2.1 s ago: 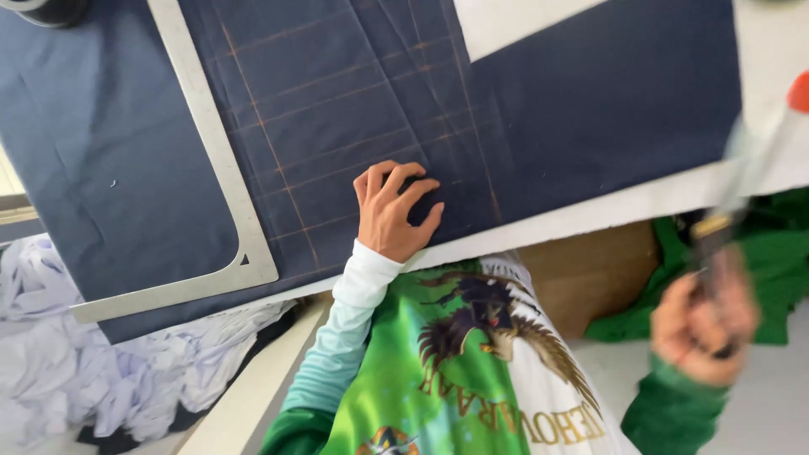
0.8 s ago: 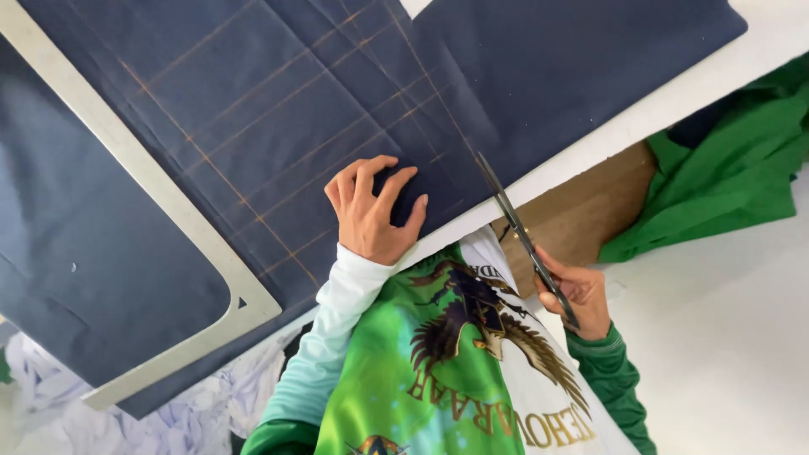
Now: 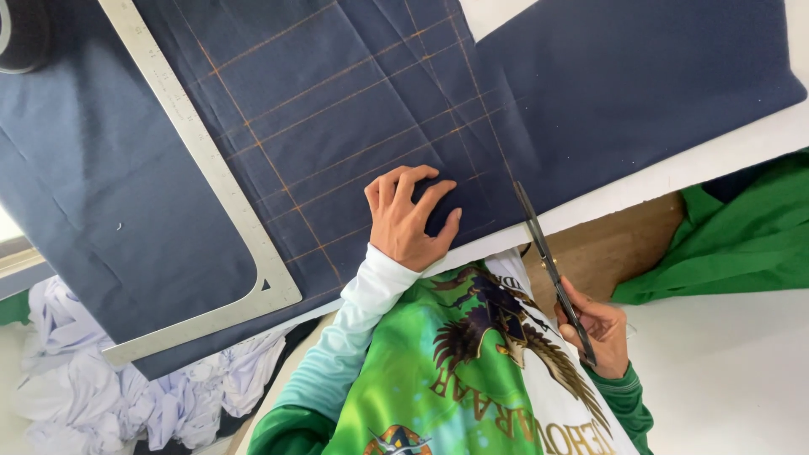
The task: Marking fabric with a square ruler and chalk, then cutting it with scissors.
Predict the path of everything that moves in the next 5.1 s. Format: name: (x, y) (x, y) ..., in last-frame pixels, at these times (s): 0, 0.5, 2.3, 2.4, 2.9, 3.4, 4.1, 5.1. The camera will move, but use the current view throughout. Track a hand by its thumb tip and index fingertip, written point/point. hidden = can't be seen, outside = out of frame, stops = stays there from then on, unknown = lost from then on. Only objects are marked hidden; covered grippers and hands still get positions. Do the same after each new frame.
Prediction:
black-handled tailor's scissors: (550, 265) (548, 264) (575, 246) (576, 244) (624, 232) (713, 193) (720, 183) (569, 295)
right hand: (560, 329)/(567, 279) (556, 331)/(566, 280) (572, 358)/(557, 307) (574, 336)/(559, 286) (625, 286)/(620, 242) (701, 231)/(708, 203) (693, 211)/(715, 197) (570, 357)/(580, 311)

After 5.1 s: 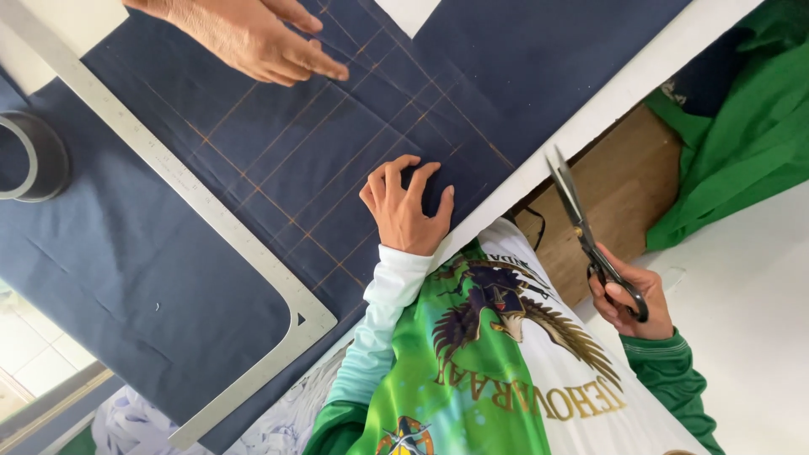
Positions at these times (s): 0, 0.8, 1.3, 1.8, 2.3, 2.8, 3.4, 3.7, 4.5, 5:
black-handled tailor's scissors: (584, 233) (553, 208) (553, 209) (556, 209) (558, 210) (560, 212) (585, 233) (581, 234) (579, 236) (563, 230)
left hand: (449, 185)/(436, 166) (448, 183)/(435, 166) (449, 182)/(437, 165) (450, 183)/(438, 165) (449, 183)/(437, 166) (448, 186)/(427, 173) (422, 196)/(423, 182) (423, 192)/(421, 184) (428, 185)/(427, 173) (432, 184)/(429, 173)
right hand: (609, 290)/(601, 244) (585, 262)/(571, 218) (584, 265)/(573, 219) (587, 265)/(575, 220) (588, 268)/(577, 221) (591, 269)/(579, 223) (616, 294)/(602, 246) (611, 294)/(598, 246) (611, 295)/(597, 247) (596, 290)/(583, 243)

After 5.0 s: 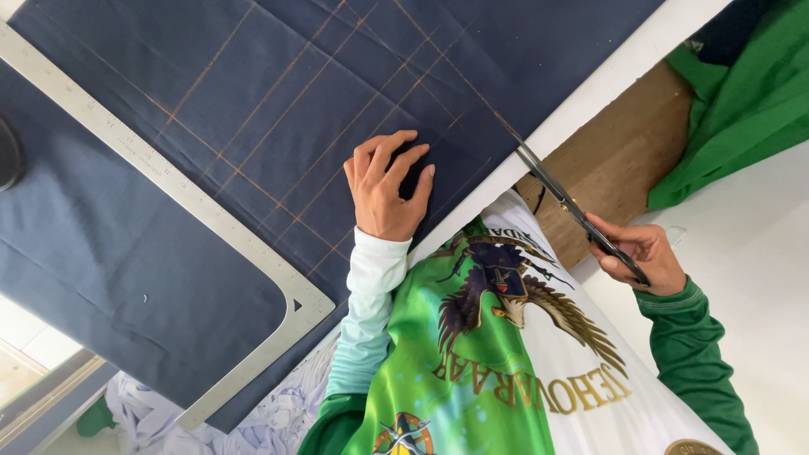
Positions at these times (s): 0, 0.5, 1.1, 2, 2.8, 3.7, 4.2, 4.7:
black-handled tailor's scissors: (569, 203) (561, 194) stops
right hand: (603, 267)/(590, 217) (589, 255)/(579, 205) (590, 252)/(581, 203) stops

